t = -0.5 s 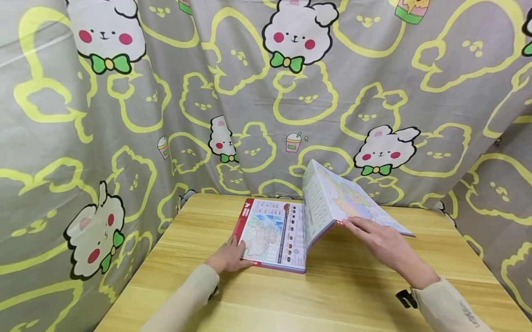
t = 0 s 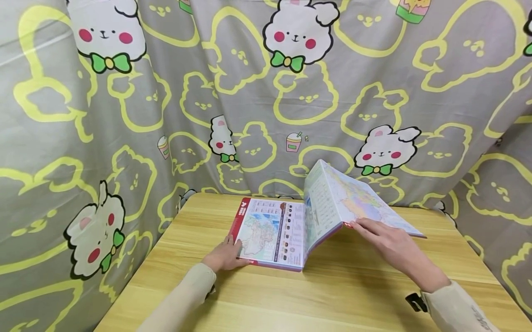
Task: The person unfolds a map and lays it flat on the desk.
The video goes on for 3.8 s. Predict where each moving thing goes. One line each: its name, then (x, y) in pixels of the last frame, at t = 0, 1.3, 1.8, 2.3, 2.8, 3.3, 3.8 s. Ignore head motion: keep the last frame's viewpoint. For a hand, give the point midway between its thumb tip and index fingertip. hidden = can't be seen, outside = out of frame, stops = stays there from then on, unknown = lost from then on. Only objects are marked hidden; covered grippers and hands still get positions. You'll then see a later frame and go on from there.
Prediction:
colorful folding map: (318, 219) (321, 221) (321, 223) (319, 225) (315, 228) (312, 232) (310, 234)
left hand: (244, 255) (233, 254) (230, 252) (225, 250) (220, 249) unknown
right hand: (362, 233) (375, 239) (378, 243) (378, 251) (375, 259) (369, 267) (362, 273)

